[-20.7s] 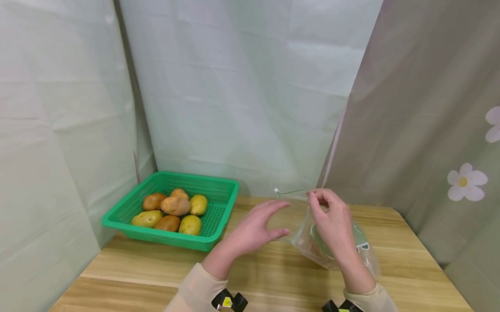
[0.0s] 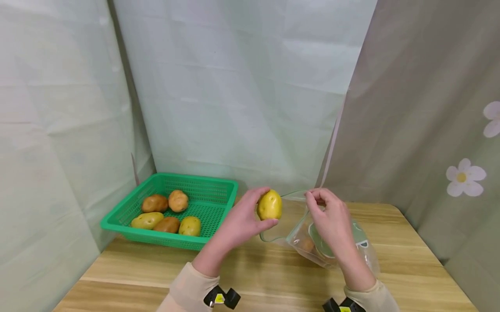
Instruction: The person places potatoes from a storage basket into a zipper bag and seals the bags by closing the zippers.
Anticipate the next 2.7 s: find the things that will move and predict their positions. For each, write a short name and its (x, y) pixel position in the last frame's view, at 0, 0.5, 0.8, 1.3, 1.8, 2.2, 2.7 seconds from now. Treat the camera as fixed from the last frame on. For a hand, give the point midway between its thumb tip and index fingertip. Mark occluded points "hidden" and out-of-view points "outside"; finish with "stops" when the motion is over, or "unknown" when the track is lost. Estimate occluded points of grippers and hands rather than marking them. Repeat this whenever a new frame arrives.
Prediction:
yellow potato: (270, 206) (279, 215) (281, 218) (287, 248) stops
left hand: (265, 206) (274, 215) (278, 219) (280, 220) (270, 212) (250, 204) (227, 201)

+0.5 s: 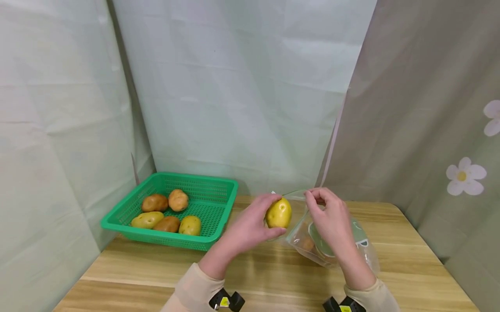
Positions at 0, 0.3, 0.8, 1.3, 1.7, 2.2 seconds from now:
yellow potato: (279, 214) (281, 217) (287, 247) stops
left hand: (275, 215) (279, 218) (280, 219) (270, 211) (250, 203) (227, 200)

